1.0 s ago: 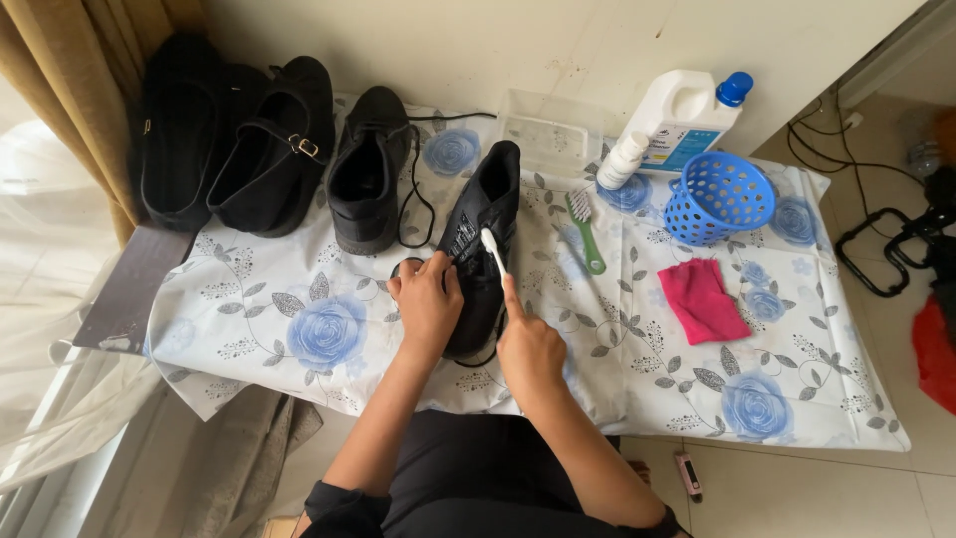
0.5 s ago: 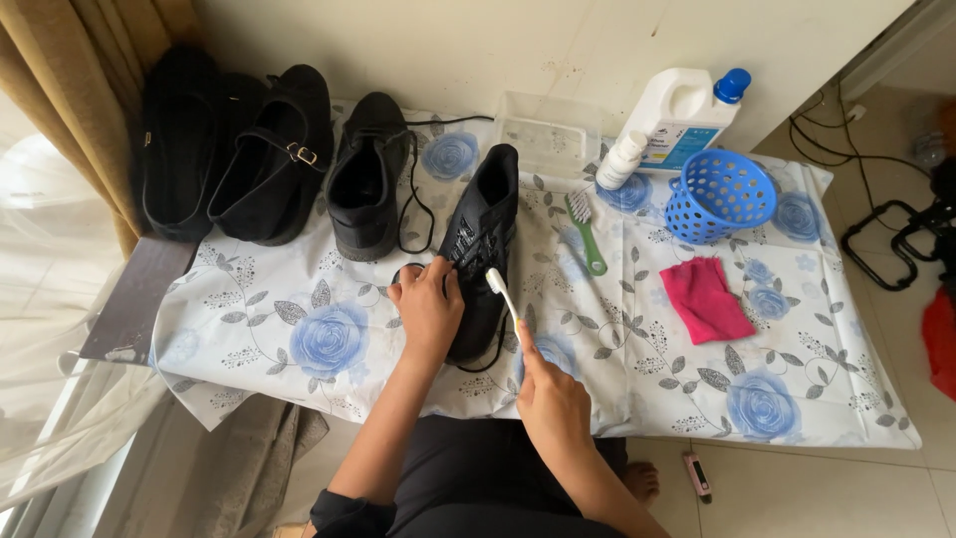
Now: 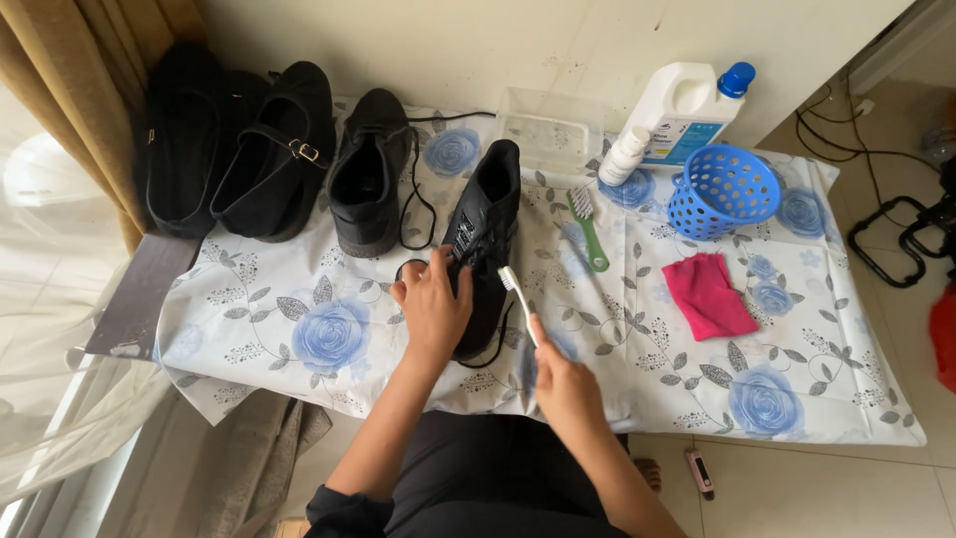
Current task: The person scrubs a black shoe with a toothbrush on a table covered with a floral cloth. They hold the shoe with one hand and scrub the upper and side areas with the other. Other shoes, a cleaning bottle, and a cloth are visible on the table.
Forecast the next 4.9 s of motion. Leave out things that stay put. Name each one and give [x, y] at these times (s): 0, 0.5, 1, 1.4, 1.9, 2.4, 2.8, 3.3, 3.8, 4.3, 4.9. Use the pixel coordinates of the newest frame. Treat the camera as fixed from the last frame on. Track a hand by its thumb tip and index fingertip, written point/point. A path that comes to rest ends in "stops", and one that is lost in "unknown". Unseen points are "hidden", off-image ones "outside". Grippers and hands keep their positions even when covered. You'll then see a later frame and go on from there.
black lace-up sneaker: [481, 247] [475, 246] [476, 245] [483, 249] [512, 257] [503, 242] stops
white and yellow toothbrush: [527, 311] [577, 138] [577, 162] [584, 185] [565, 255] [517, 280] [510, 298] [546, 272] [546, 277] [492, 336] [576, 266]
left hand: [466, 272]/[450, 254] [495, 326]/[469, 285] [503, 285]/[479, 282] [472, 255]/[462, 259] [502, 262]/[492, 277] [478, 238]/[468, 230] [477, 236]/[473, 259] [468, 232]/[466, 259] [472, 238]/[468, 264] [473, 235]/[466, 255] [474, 233]/[472, 253]
right hand: [540, 361]/[534, 316] [581, 155]/[582, 143] [583, 179]/[581, 166] [594, 219]/[594, 189] [581, 296]/[569, 256] [539, 322]/[521, 285] [530, 338]/[519, 302] [557, 319]/[551, 277] [557, 321]/[552, 281] [513, 377]/[506, 346] [581, 314]/[584, 275]

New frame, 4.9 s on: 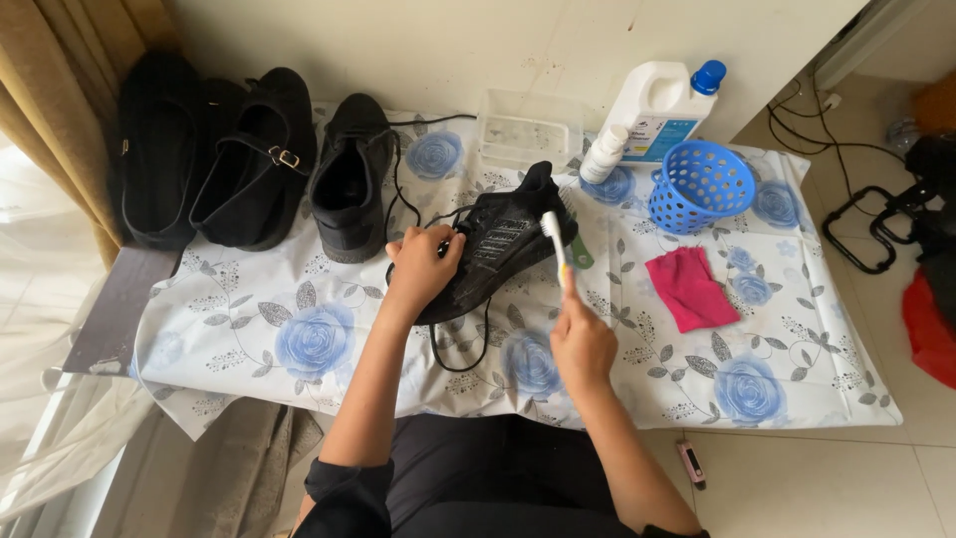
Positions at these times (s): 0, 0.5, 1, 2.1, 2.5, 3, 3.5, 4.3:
white and yellow toothbrush: [562, 263] [528, 278] [565, 247] [562, 248] [489, 306] [543, 267] [541, 263] [502, 302]
left hand: [460, 234]/[458, 253] [464, 236]/[462, 254] [447, 213]/[439, 206] [469, 302]/[472, 269] [470, 310]/[453, 269] [468, 302]/[445, 260] [471, 300]/[447, 261] [475, 319]/[462, 266]
right hand: [568, 310]/[570, 271] [546, 321]/[539, 281] [569, 292]/[568, 254] [567, 295]/[569, 255] [519, 352]/[499, 314] [552, 314]/[546, 275] [563, 313]/[548, 268] [527, 345]/[511, 312]

